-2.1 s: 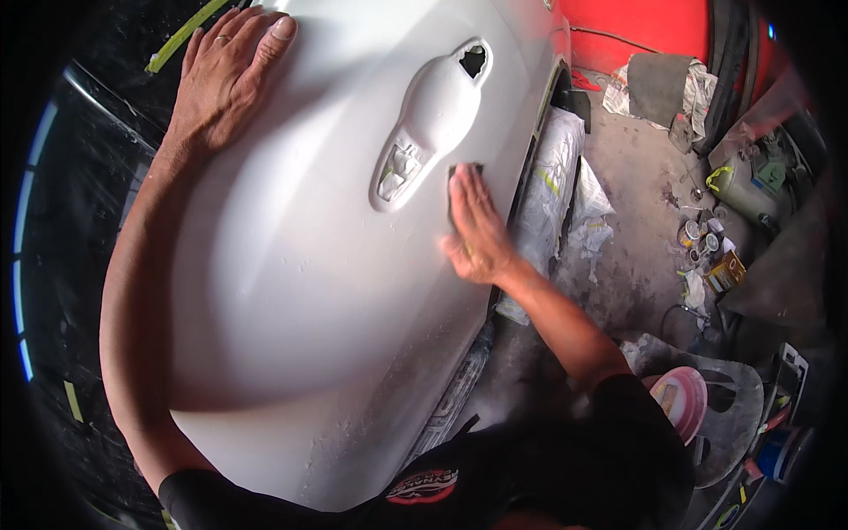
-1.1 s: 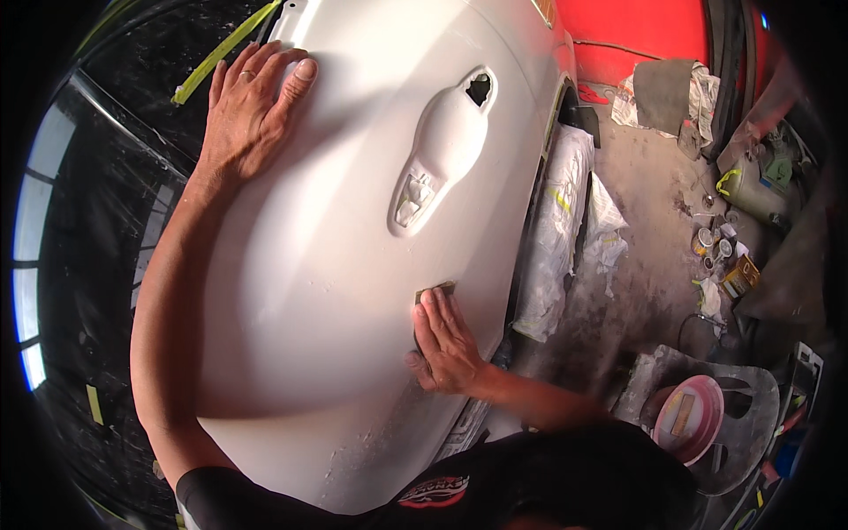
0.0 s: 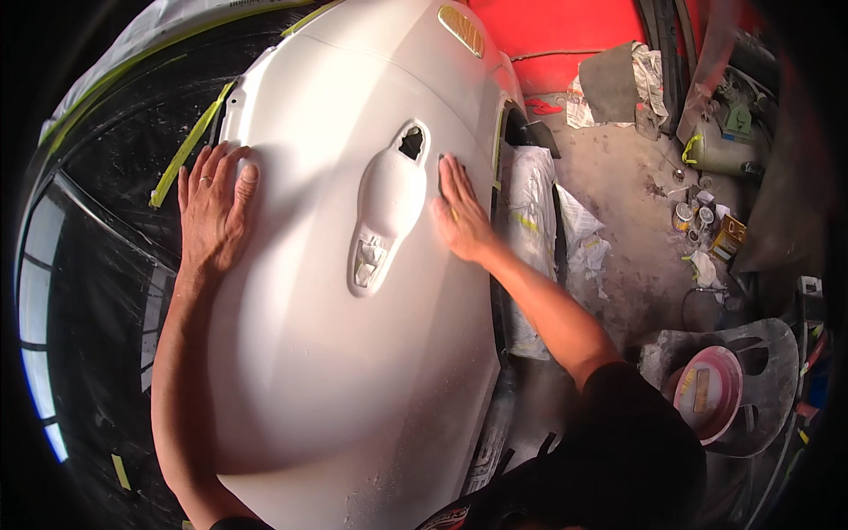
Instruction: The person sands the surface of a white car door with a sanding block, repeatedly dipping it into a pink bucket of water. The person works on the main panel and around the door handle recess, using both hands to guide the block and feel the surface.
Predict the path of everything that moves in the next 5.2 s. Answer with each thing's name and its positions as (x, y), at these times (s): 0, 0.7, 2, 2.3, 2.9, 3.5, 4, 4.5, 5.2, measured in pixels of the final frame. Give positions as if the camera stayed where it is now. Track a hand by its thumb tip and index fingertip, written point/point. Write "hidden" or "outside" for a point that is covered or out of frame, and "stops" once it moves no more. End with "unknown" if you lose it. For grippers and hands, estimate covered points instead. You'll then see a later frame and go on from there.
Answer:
sanding block wrapped in dark sandpaper: (449, 175) (429, 364) (343, 180) (338, 219) (322, 394) (383, 289) (383, 396) (390, 460) (382, 343)
left hand: (257, 170)/(241, 151) (274, 166)/(254, 147) (268, 169)/(245, 145) (244, 248)/(210, 189) (219, 347)/(207, 306) (263, 384)/(221, 311) (244, 361)/(223, 311) (247, 361)/(224, 309) (250, 370)/(224, 312)
right hand: (433, 228)/(439, 183) (421, 372)/(420, 328) (322, 253)/(326, 194) (333, 300)/(327, 232) (313, 406)/(309, 348) (358, 341)/(376, 279) (373, 414)/(380, 366) (385, 457)/(385, 416) (369, 364)/(385, 308)

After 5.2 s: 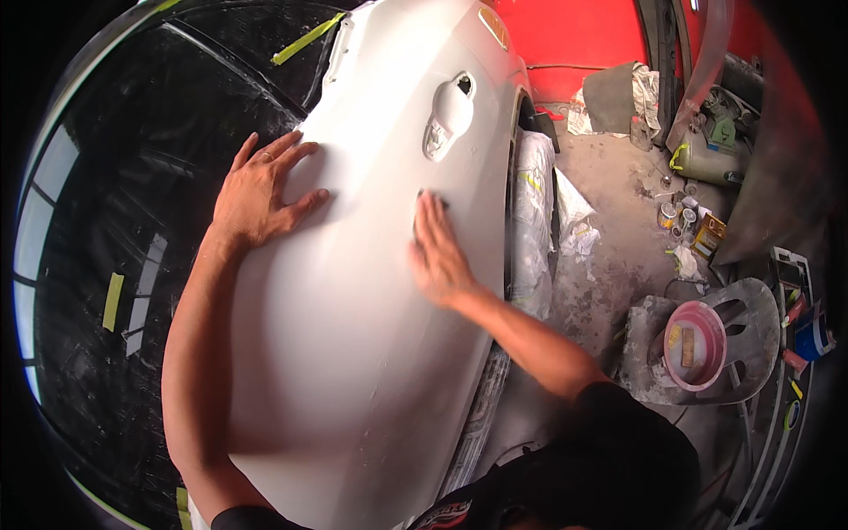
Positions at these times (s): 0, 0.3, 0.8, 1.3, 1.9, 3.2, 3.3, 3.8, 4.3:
sanding block wrapped in dark sandpaper: (431, 212) (472, 148) (441, 214) (463, 152) (450, 217) (434, 110) (377, 194) (347, 273) (436, 148)
left hand: (320, 196)/(311, 145) (324, 192)/(315, 141) (317, 196)/(308, 144) (306, 178)/(313, 143) (302, 179)/(311, 147) (304, 155)/(320, 116) (302, 162)/(317, 126) (306, 165)/(319, 125) (312, 158)/(329, 119)
right hand: (418, 226)/(436, 185) (453, 168)/(467, 141) (431, 224)/(443, 185) (437, 178)/(452, 145) (443, 249)/(451, 207) (405, 127)/(423, 98) (366, 220)/(376, 166) (351, 280)/(343, 219) (408, 191)/(423, 147)

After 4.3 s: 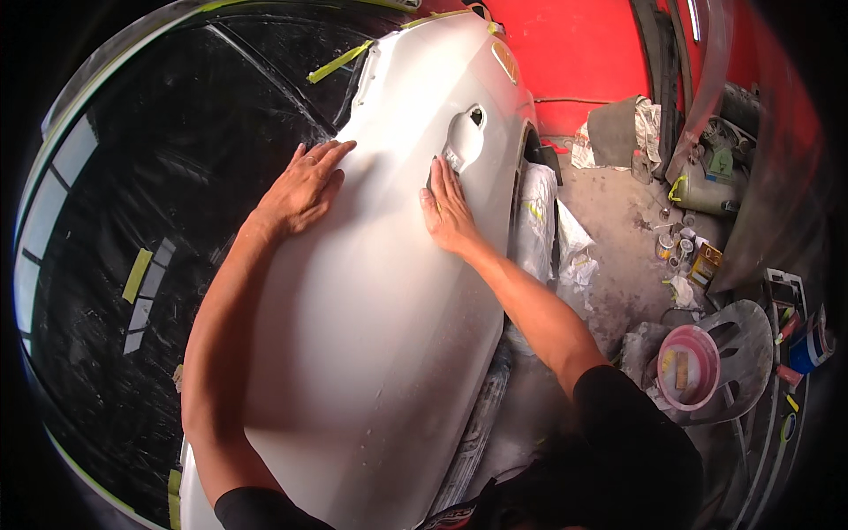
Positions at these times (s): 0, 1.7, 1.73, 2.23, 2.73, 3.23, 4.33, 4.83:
sanding block wrapped in dark sandpaper: (440, 180) (683, 371) (683, 375) (681, 379) (680, 382) (700, 354) (724, 341) (724, 338)
left hand: (334, 181)/(351, 148) (655, 353)/(653, 350) (662, 356)/(660, 354) (655, 399)/(644, 401) (674, 376)/(671, 377) (695, 352)/(686, 357) (716, 340)/(715, 325) (715, 332)/(712, 322)
right hand: (414, 217)/(429, 179) (687, 360)/(679, 366) (685, 366)/(678, 372) (651, 397)/(652, 397) (690, 371)/(690, 368) (711, 342)/(709, 348) (726, 341)/(726, 324) (739, 329)/(735, 322)

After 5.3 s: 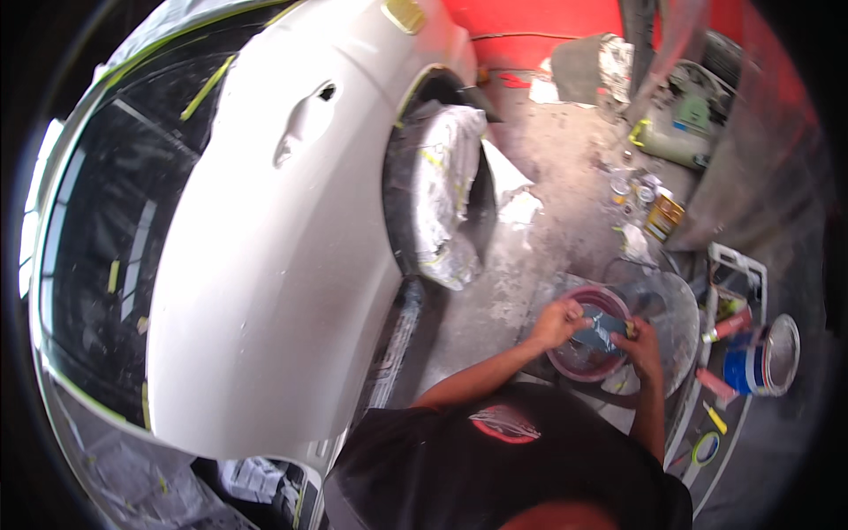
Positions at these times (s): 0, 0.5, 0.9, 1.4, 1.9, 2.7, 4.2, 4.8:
sanding block wrapped in dark sandpaper: (602, 330) (592, 343) (558, 330) (499, 307) (300, 342) (329, 329) (378, 212) (380, 251)
left hand: (588, 322)/(578, 321) (520, 340)/(514, 321) (336, 334)/(321, 319) (164, 273)/(156, 255) (170, 246)/(166, 227) (168, 249)/(166, 221) (182, 257)/(185, 233) (186, 259)/(184, 230)
right hand: (613, 339)/(621, 334) (592, 349)/(593, 341) (582, 366)/(585, 367) (491, 303)/(507, 294) (284, 354)/(302, 330) (325, 317)/(344, 301) (363, 221)/(382, 207) (372, 248)/(387, 239)

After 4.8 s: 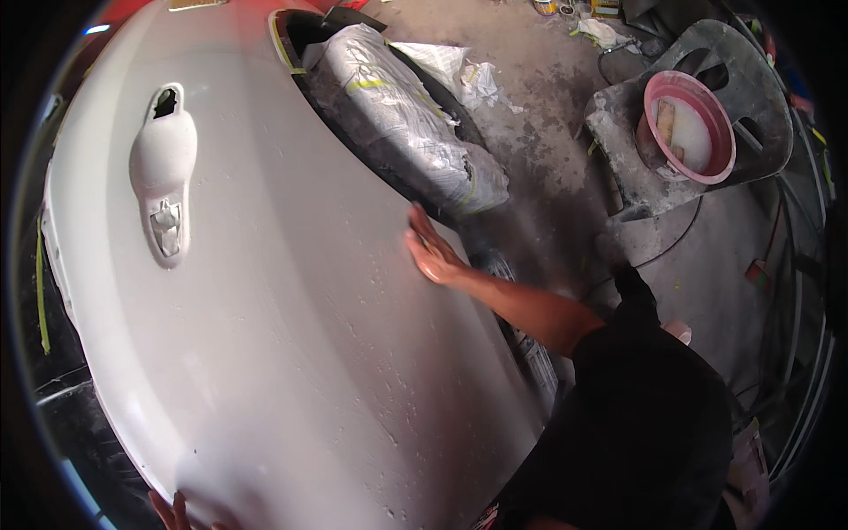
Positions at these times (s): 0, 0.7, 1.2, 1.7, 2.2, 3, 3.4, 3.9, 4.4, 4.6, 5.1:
sanding block wrapped in dark sandpaper: (416, 228) (347, 181) (429, 233) (436, 302) (403, 213) (357, 174) (318, 167) (327, 266) (289, 183) (369, 379) (314, 258)
left hand: (218, 528)/(171, 497) (211, 527)/(183, 514) (213, 521)/(189, 511) (212, 516)/(181, 507) (204, 513)/(183, 508) (208, 513)/(169, 493) (213, 515)/(169, 488) (222, 516)/(175, 491) (225, 519)/(172, 492) (224, 508)/(174, 481) (221, 505)/(174, 478)
right hand: (404, 232)/(408, 207) (350, 197)/(353, 167) (419, 245)/(429, 224) (427, 316)/(429, 280) (398, 245)/(405, 212) (348, 208)/(357, 164) (315, 216)/(309, 165) (328, 304)/(306, 242) (294, 243)/(277, 186) (369, 402)/(331, 355) (319, 319)/(298, 251)

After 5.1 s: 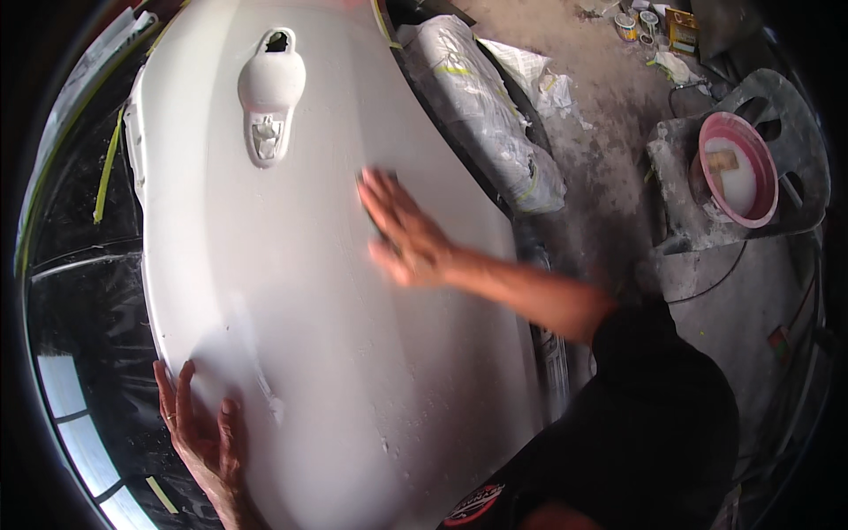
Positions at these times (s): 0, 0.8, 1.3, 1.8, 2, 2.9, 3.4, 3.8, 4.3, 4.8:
sanding block wrapped in dark sandpaper: (380, 204) (410, 142) (437, 211) (454, 240) (454, 215) (475, 196) (475, 262) (478, 234) (468, 217) (451, 172)
right hand: (371, 257)/(368, 195) (396, 171)/(405, 135) (424, 242)/(429, 201) (441, 238)/(453, 207) (444, 234)/(457, 202) (467, 223)/(477, 201) (466, 264)/(472, 232) (469, 232)/(479, 212) (461, 231)/(466, 206) (440, 190)/(450, 163)

